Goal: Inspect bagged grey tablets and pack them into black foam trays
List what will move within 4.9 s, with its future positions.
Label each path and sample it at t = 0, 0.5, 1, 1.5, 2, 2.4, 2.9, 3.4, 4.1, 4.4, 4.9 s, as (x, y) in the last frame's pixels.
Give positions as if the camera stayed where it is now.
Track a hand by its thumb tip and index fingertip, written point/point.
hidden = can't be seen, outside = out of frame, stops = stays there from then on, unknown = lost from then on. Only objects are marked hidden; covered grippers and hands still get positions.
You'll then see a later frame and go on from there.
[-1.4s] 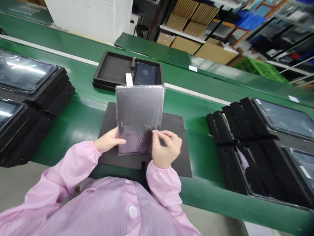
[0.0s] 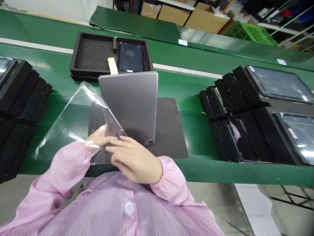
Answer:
grey tablet in clear film: (132, 108) (131, 108) (131, 108) (130, 109) (128, 116) (126, 115) (123, 111) (170, 107) (157, 126) (153, 127) (158, 125)
black foam tray: (137, 129) (137, 129) (137, 129) (137, 129) (137, 129) (137, 129) (137, 129) (137, 129) (137, 129) (132, 129) (132, 121)
left hand: (119, 138)/(120, 128) (120, 138)/(121, 128) (120, 140)/(117, 133) (120, 139)/(120, 127) (119, 134)/(121, 124) (118, 137)/(118, 124) (116, 137)/(116, 123) (117, 136)/(115, 112) (112, 130)/(113, 115) (96, 128)/(90, 122) (99, 112)/(94, 103)
right hand: (114, 160)/(113, 166) (132, 119)/(128, 105) (135, 130)/(127, 108) (129, 131)/(125, 107) (121, 173)/(117, 138) (160, 99)/(161, 82) (146, 143)/(141, 131) (177, 149)/(180, 135) (150, 155)/(150, 140) (176, 122)/(178, 119) (173, 107)/(184, 95)

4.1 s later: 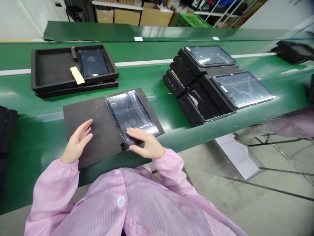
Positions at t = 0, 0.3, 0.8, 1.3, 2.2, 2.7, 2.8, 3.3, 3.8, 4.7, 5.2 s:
grey tablet in clear film: (132, 117) (132, 119) (134, 116) (139, 104) (141, 72) (137, 74) stops
black foam tray: (113, 126) (112, 127) (108, 120) (111, 90) (139, 68) (135, 70) stops
left hand: (90, 134)/(88, 120) (76, 138)/(70, 134) (71, 121)/(67, 114) (45, 109)/(60, 104) (64, 132)/(67, 127) (67, 128)/(67, 124) (75, 134)/(69, 128) (95, 163)/(81, 149) (80, 167)/(68, 152) (67, 170)/(67, 170) (81, 176)/(83, 169)
right hand: (130, 144)/(127, 130) (147, 109)/(149, 106) (139, 97)/(147, 85) (142, 79)/(145, 82) (156, 66)/(159, 67) (153, 64)/(154, 61) (148, 66)/(147, 62) (133, 109)/(142, 97) (103, 122)/(103, 108) (96, 133)/(97, 130) (78, 180)/(59, 195)

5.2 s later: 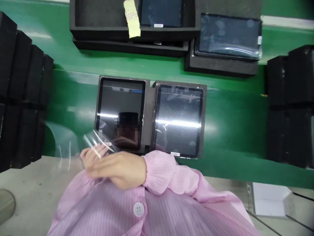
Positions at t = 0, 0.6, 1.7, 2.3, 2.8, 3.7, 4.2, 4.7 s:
grey tablet in clear film: (121, 113) (121, 113) (121, 113) (119, 114) (117, 115) (176, 112) hidden hidden
grey tablet in clear film: (179, 121) (179, 121) (179, 121) (169, 118) (166, 117) (162, 113) (171, 121) (200, 137)
left hand: (105, 153)/(109, 148) (132, 136)/(130, 131) (155, 145)/(144, 120) (119, 121)/(98, 114) (111, 111)/(99, 105) (119, 134)/(113, 110) unknown
right hand: (109, 170)/(90, 177) (194, 119)/(193, 106) (243, 104)/(220, 86) (179, 129)/(197, 124) (199, 124)/(192, 111) (201, 137)/(181, 117) unknown

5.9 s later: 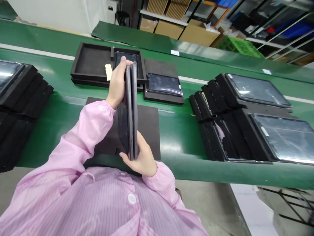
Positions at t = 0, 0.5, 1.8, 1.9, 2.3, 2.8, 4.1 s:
grey tablet in clear film: (128, 111) (132, 110) (134, 126) (133, 125) (138, 133) (129, 118) (137, 126)
grey tablet in clear film: (135, 111) (141, 109) (141, 124) (140, 124) (154, 136) (135, 118) (143, 127)
left hand: (123, 51)/(136, 71) (130, 51)/(139, 74) (117, 76)/(133, 92) (117, 74)/(134, 91) (121, 92)/(129, 97) (114, 55)/(133, 73) (150, 90)/(150, 83)
right hand: (123, 152)/(129, 125) (127, 153)/(131, 124) (122, 146)/(135, 118) (124, 152)/(136, 119) (139, 158)/(142, 119) (125, 151)/(133, 127) (152, 99)/(150, 100)

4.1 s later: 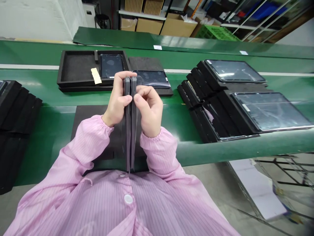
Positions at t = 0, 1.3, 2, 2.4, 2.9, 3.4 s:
grey tablet in clear film: (127, 123) (113, 113) (107, 127) (78, 130) (94, 132) (95, 125)
grey tablet in clear film: (133, 123) (114, 112) (116, 124) (154, 120) (148, 123) (139, 124)
left hand: (132, 88)/(133, 81) (107, 134)/(107, 126) (100, 136)/(99, 132) (76, 143)/(74, 139) (86, 143)/(86, 142) (92, 144)/(93, 139)
right hand: (136, 95)/(135, 97) (79, 168)/(82, 170) (133, 134)/(134, 132) (156, 141)/(161, 135) (145, 140)/(142, 135) (124, 131)/(123, 127)

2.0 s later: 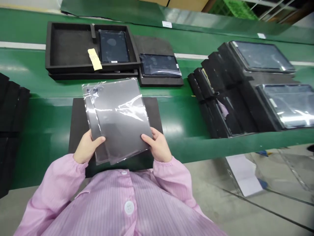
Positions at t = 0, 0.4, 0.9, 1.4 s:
grey tablet in clear film: (110, 123) (77, 127) (96, 129) (97, 122)
grey tablet in clear film: (122, 120) (168, 116) (159, 119) (149, 121)
left hand: (104, 135)/(102, 129) (76, 143)/(73, 138) (88, 143)/(87, 140) (94, 144)/(95, 137)
right hand: (142, 133)/(142, 128) (171, 141)/(177, 134) (155, 138)/(151, 132) (131, 128)/(130, 123)

